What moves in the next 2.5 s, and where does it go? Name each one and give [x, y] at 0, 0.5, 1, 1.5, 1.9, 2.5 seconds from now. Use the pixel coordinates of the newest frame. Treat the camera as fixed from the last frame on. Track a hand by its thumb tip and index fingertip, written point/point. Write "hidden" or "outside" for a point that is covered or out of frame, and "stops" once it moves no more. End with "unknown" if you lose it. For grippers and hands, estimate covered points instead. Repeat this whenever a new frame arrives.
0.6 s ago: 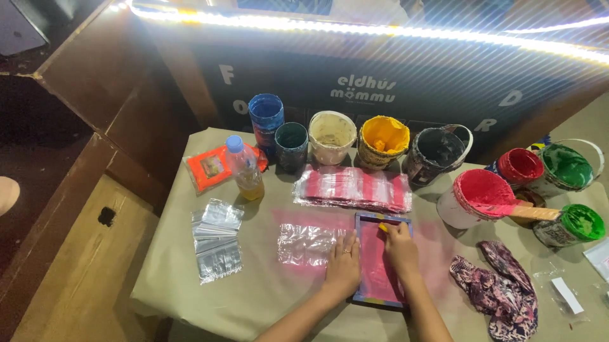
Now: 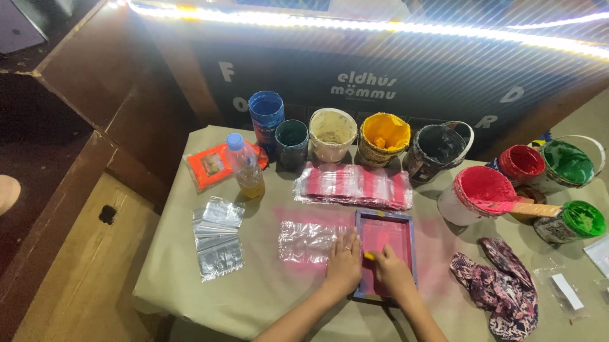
small yellow squeegee: [370, 256] [393, 247] [387, 226] [382, 269] [399, 235] [395, 247]
right hand: [375, 262]/[371, 256] [395, 254]/[393, 246] [392, 230]/[389, 223] [387, 274]/[384, 266] [400, 238]/[400, 232] [399, 251]/[399, 247]

